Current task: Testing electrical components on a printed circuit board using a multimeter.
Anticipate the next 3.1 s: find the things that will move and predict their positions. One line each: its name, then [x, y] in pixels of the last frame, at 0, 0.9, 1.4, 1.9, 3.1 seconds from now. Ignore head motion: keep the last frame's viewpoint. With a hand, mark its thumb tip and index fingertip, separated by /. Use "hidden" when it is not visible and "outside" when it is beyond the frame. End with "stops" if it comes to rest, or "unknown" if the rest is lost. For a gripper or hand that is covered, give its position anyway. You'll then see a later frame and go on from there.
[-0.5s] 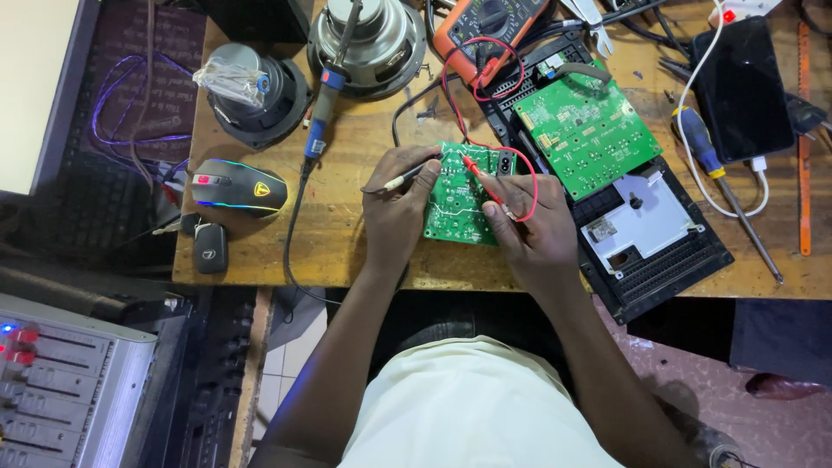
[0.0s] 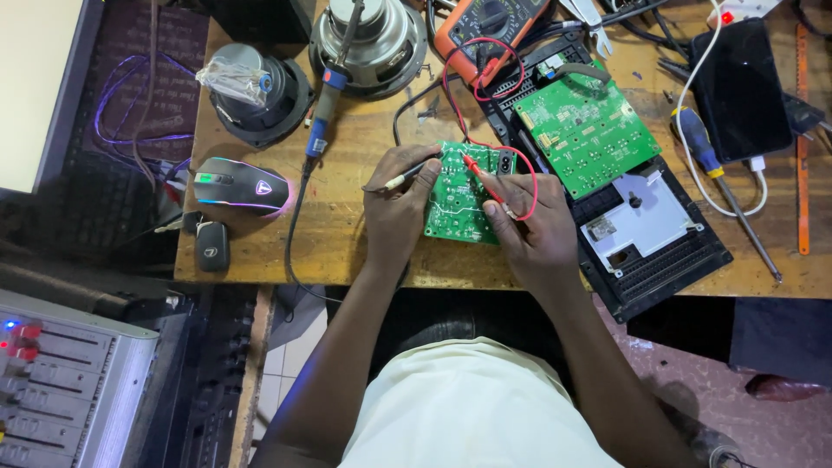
red multimeter probe: [486, 183] [487, 184] [488, 183] [488, 184] [503, 169]
left hand: [438, 158]/[439, 146] [433, 157]/[434, 154] [432, 157]/[433, 155] [432, 159]/[435, 156] [451, 172]/[450, 156]
right hand: [489, 202]/[483, 173] [490, 203]/[484, 173] [491, 203]/[485, 174] [492, 201]/[483, 173] [508, 177]/[504, 165]

